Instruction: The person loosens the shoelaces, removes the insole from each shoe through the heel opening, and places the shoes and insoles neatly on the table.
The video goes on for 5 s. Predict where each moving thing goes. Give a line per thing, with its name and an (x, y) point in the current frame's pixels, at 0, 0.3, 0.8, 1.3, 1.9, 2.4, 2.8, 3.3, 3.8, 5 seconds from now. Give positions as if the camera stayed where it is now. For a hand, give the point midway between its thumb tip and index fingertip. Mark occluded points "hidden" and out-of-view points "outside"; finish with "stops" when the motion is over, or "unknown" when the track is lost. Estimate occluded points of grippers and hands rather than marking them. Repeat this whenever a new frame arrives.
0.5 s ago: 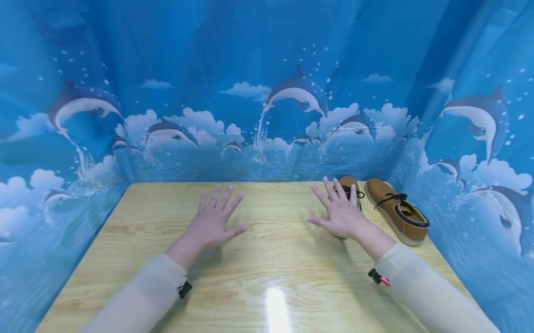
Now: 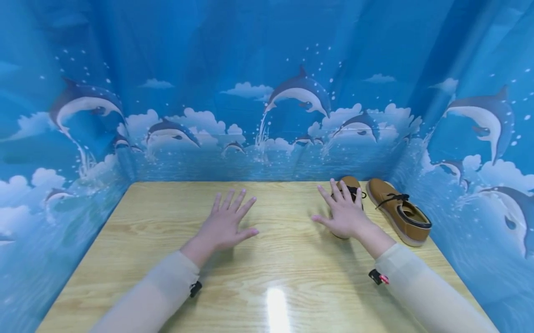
brown leather shoe with black laces: (347, 207) (347, 207) (347, 207) (347, 207) (347, 207) (343, 209) (343, 210) (338, 212) (333, 212) (314, 218)
left hand: (256, 213) (260, 212) (265, 218) (269, 220) (282, 220) (290, 217) (290, 217) (288, 216) (291, 214) (293, 211)
right hand: (314, 200) (318, 198) (323, 197) (328, 190) (333, 190) (336, 194) (336, 196) (331, 200) (326, 203) (306, 216)

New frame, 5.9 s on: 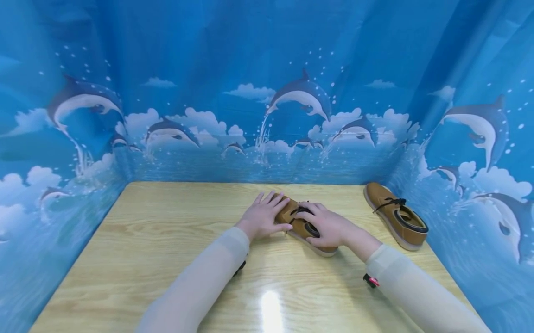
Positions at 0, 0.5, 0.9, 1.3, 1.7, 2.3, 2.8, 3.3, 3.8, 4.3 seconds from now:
brown leather shoe with black laces: (305, 225) (300, 226) (298, 226) (297, 227) (296, 227) (287, 232) (279, 236) (270, 239) (266, 242) (266, 242)
left hand: (291, 212) (286, 214) (284, 214) (283, 212) (282, 213) (273, 221) unknown
right hand: (299, 228) (298, 231) (297, 229) (298, 227) (298, 228) (290, 234) unknown

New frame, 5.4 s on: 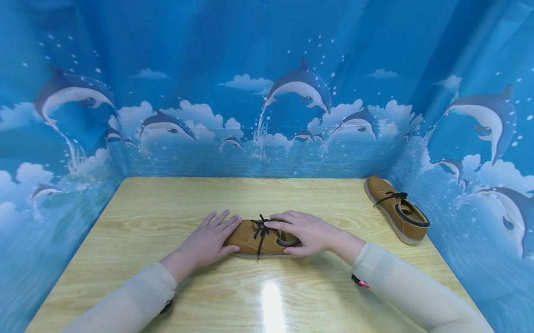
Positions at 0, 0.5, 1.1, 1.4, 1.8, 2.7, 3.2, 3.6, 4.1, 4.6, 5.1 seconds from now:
right hand: (272, 238) (274, 229) (266, 212) (260, 211) (254, 213) (259, 227) (254, 221) (253, 214) (256, 198) (264, 181) (270, 173)

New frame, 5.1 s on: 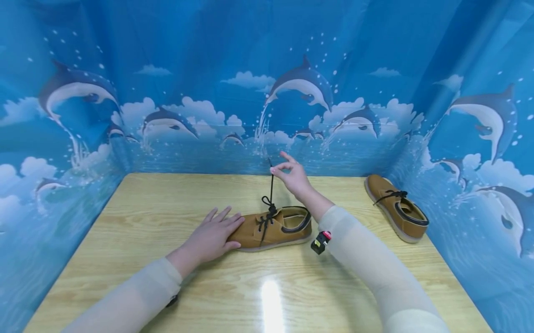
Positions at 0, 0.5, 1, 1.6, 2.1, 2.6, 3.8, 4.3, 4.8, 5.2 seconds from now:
right hand: (271, 170) (285, 158) (287, 171) (289, 199) (288, 202) (288, 196) (279, 203) (270, 214) (263, 224) (263, 226)

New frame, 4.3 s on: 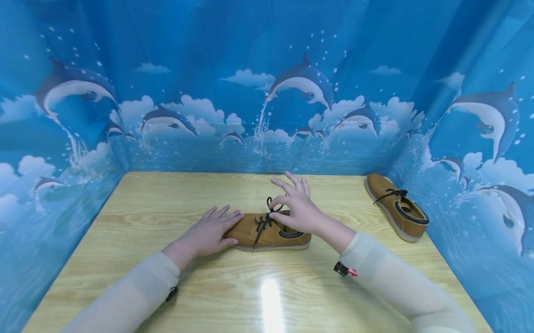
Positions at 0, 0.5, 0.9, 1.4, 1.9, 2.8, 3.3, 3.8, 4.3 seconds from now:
right hand: (269, 213) (263, 223) (262, 226) (262, 218) (269, 196) (287, 173) (292, 186) (293, 193) (292, 196)

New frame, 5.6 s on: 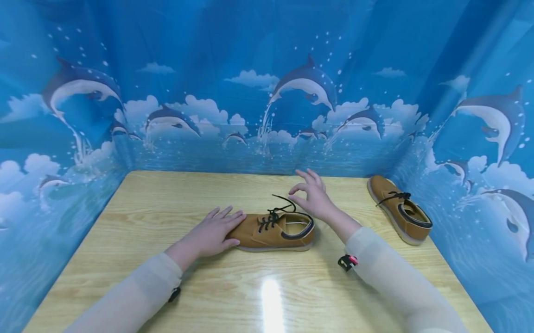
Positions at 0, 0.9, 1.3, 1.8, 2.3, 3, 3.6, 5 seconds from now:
right hand: (288, 197) (276, 213) (275, 215) (272, 219) (273, 214) (277, 208) (285, 189) (303, 156)

